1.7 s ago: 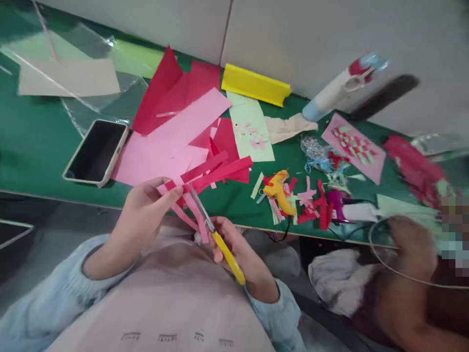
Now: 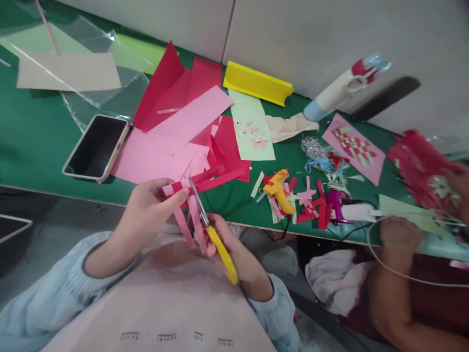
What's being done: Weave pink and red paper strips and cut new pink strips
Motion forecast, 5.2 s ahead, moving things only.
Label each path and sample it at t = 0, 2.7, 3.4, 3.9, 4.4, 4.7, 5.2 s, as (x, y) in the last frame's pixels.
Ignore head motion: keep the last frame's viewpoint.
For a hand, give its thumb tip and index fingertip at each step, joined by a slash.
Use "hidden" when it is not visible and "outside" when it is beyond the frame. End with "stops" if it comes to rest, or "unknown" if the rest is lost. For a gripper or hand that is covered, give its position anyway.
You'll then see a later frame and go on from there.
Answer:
scissors with yellow and red handles: (210, 229) (227, 218) (219, 222) (214, 229) (212, 228) (209, 229) (217, 228)
left hand: (188, 188)/(181, 200) (185, 179)/(175, 190) (187, 185)/(180, 187) (188, 180)/(184, 185) (190, 187)/(182, 194) (189, 187)/(182, 193) (188, 185)/(182, 189)
right hand: (198, 244)/(196, 222) (216, 227)/(217, 212) (212, 232)/(212, 218) (198, 246)/(205, 220) (198, 248)/(203, 220) (198, 240)/(199, 221) (204, 242)/(208, 221)

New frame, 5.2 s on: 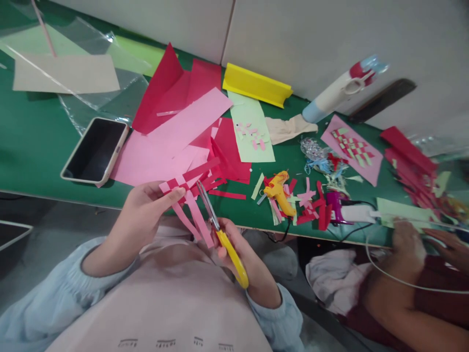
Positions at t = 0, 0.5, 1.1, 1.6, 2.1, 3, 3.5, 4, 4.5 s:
scissors with yellow and red handles: (220, 232) (219, 240) (243, 205) (235, 188) (233, 181) stops
woven pink and red paper strips: (180, 187) (178, 186) (170, 186) (183, 200) (181, 213) (188, 218) (193, 213) (189, 197) (191, 198)
left hand: (190, 188)/(184, 193) (189, 186)/(179, 191) (179, 184)/(170, 188) (182, 201)/(177, 198) (170, 202)/(172, 223) (178, 212)/(187, 242) (189, 215)/(195, 218) (199, 202)/(194, 201) (200, 217)/(193, 222)
right hand: (206, 246)/(209, 224) (203, 266)/(206, 227) (237, 216)/(247, 200) (236, 196)/(243, 180) (242, 188)/(242, 176) (210, 214)/(205, 223) (204, 212)/(200, 212) (195, 198)/(195, 198) (199, 191)/(200, 196)

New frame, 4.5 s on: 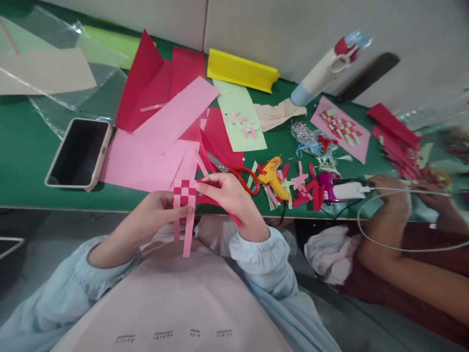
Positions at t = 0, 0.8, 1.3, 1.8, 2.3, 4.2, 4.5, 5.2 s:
scissors with yellow and red handles: (229, 171) (229, 171) (229, 171) (229, 171) (229, 171) (228, 173) (228, 174) (244, 184)
woven pink and red paper strips: (185, 193) (185, 192) (185, 192) (184, 193) (185, 193) (167, 176) (167, 175) (175, 176)
left hand: (196, 210)/(190, 216) (192, 203)/(189, 205) (190, 198)/(189, 199) (190, 201)/(187, 202) (189, 200)/(186, 205) (170, 172)/(162, 175) (171, 173)/(164, 172) (173, 172)/(170, 170)
right hand: (192, 185)/(194, 190) (195, 184)/(196, 194) (187, 197)/(194, 197) (185, 197)/(194, 201) (185, 197)/(195, 202) (233, 190)/(236, 178) (239, 189)/(239, 176) (249, 201)/(249, 179)

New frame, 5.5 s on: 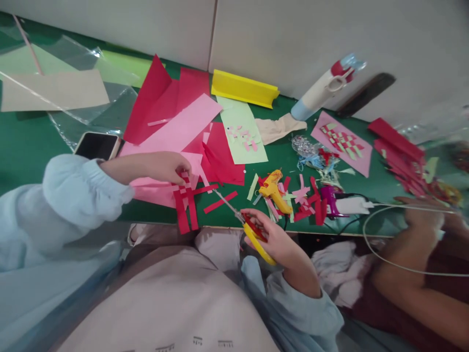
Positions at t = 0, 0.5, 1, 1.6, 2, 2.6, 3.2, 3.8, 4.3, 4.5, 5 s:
scissors with yellow and red handles: (245, 225) (241, 246) (226, 257) (221, 260) (219, 266) (218, 264) (218, 263) (208, 206) (202, 203) stops
woven pink and red paper strips: (183, 184) (196, 187) (194, 187) (197, 197) (196, 198) (196, 199) (197, 202) (194, 206) stops
left hand: (184, 183)/(182, 185) (192, 190)/(188, 191) (189, 230)/(188, 239) (188, 242)/(185, 247) (181, 219)/(191, 233) (179, 220)/(189, 231) (185, 230)/(185, 237) (178, 234)/(179, 238) (180, 237)/(176, 240) (180, 238)/(176, 240) (182, 233)/(177, 240)
right hand: (244, 238)/(240, 215) (235, 262)/(231, 235) (225, 277)/(217, 252) (215, 277)/(212, 257) (217, 284)/(210, 260) (217, 281)/(210, 261) (216, 279)/(211, 258) (201, 215)/(204, 198) (198, 208)/(199, 196) stops

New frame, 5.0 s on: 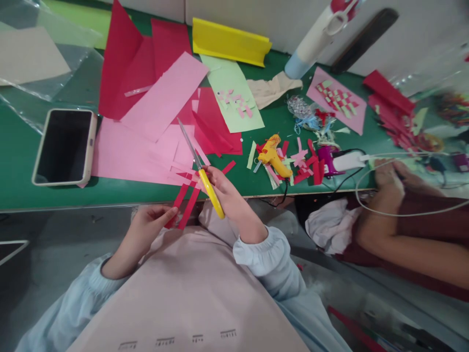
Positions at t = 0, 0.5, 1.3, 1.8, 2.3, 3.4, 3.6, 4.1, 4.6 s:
scissors with yellow and red handles: (202, 172) (235, 193) (234, 238) (236, 232) stops
left hand: (184, 207)/(180, 216) (184, 207)/(181, 219) (185, 211)/(183, 216) (183, 212)/(183, 219) (191, 216)/(190, 224) unknown
right hand: (197, 180)/(195, 168) (233, 201)/(223, 197) (222, 252)/(233, 234) (230, 241)/(238, 232) (237, 237)/(236, 231) (238, 232)/(236, 230) (238, 234)/(236, 230) (236, 236)/(237, 230) (236, 237)/(236, 229)

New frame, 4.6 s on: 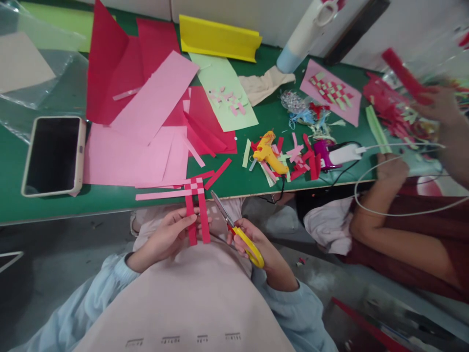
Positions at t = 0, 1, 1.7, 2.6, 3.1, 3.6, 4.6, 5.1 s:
scissors with yellow and red handles: (235, 229) (238, 232) (239, 231) (226, 225) (221, 220) (214, 221) (216, 237) (213, 239)
woven pink and red paper strips: (193, 187) (193, 187) (192, 189) (183, 193) (180, 196) (180, 196) (185, 187) (185, 187)
left hand: (200, 214)/(205, 210) (201, 213)/(203, 217) (205, 214)/(206, 216) (181, 217)/(182, 225) (178, 223)/(176, 228) (173, 223)/(171, 232) (188, 213)/(189, 218) (189, 214)/(186, 221)
right hand: (234, 238)/(234, 229) (233, 244)/(236, 234) (233, 242)/(235, 231) (229, 238)/(228, 227) (222, 234)/(223, 222) (219, 226)/(219, 227) (207, 248)/(215, 237) (203, 257)/(213, 239)

